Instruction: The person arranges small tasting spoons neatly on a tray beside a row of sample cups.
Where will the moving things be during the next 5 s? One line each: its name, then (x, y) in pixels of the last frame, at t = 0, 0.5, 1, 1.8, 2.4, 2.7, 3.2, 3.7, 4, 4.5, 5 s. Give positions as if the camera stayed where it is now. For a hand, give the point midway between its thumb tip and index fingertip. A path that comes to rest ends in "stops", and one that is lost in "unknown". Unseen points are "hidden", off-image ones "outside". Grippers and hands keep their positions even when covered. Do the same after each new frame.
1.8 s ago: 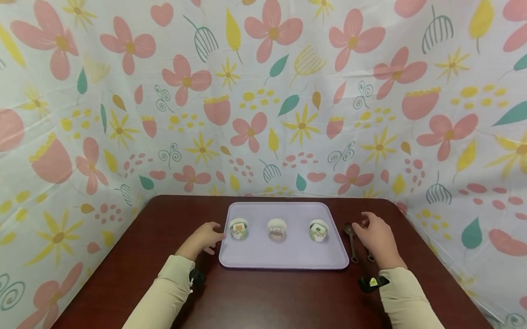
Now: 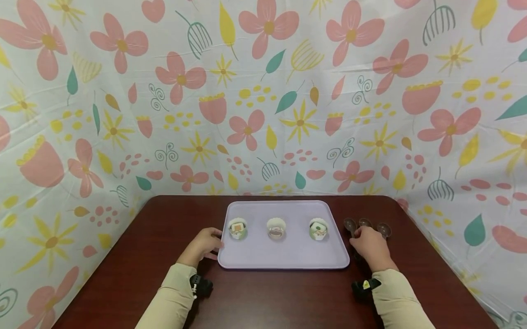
brown plastic tasting spoon: (352, 231) (351, 226) (349, 224) (342, 224) (337, 223) (335, 223) (332, 226) (331, 229) stops
right hand: (364, 238) (363, 233) (362, 231) (354, 230) (347, 229) (345, 230) (343, 234) stops

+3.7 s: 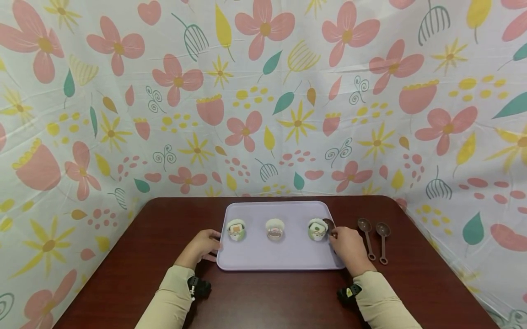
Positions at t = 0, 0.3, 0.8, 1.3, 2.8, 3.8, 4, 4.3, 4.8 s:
brown plastic tasting spoon: (366, 231) (366, 231) (366, 231) (366, 231) (366, 232) (365, 229) (363, 227) (360, 226) (354, 223)
right hand: (340, 237) (340, 237) (340, 237) (340, 238) (378, 236) (376, 235) (375, 234) (372, 232) (366, 230)

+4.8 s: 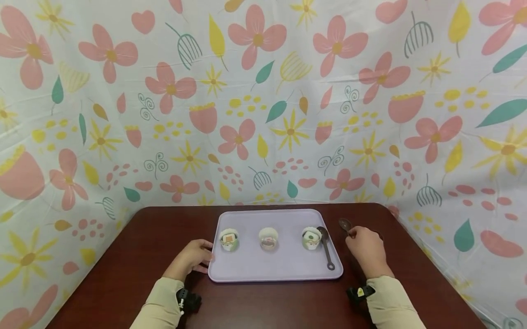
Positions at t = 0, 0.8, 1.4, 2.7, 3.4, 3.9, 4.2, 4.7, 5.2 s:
brown plastic tasting spoon: (348, 231) (330, 228) (316, 226) (293, 229) (288, 234) (286, 238) stops
right hand: (359, 238) (340, 234) (326, 232) (302, 235) (298, 241) (297, 246) stops

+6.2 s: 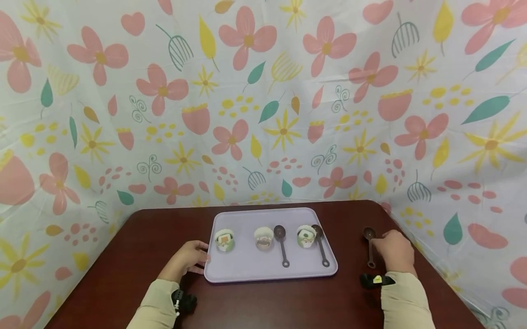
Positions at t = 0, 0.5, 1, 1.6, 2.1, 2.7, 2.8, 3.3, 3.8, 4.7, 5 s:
brown plastic tasting spoon: (370, 239) (370, 239) (370, 240) (369, 239) (362, 232) (346, 221) (341, 220) (323, 220) (303, 221) (273, 223) (264, 224)
right hand: (386, 244) (379, 253) (378, 249) (381, 250) (372, 239) (356, 228) (352, 228) (334, 226) (314, 228) (282, 230) (273, 232)

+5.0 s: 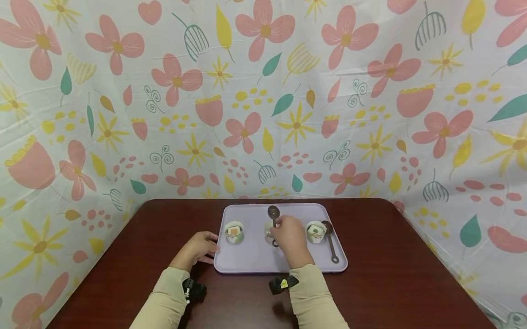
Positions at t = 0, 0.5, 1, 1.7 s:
brown plastic tasting spoon: (274, 218) (261, 222) (255, 226) (252, 232)
right hand: (283, 226) (269, 230) (262, 235) (259, 243)

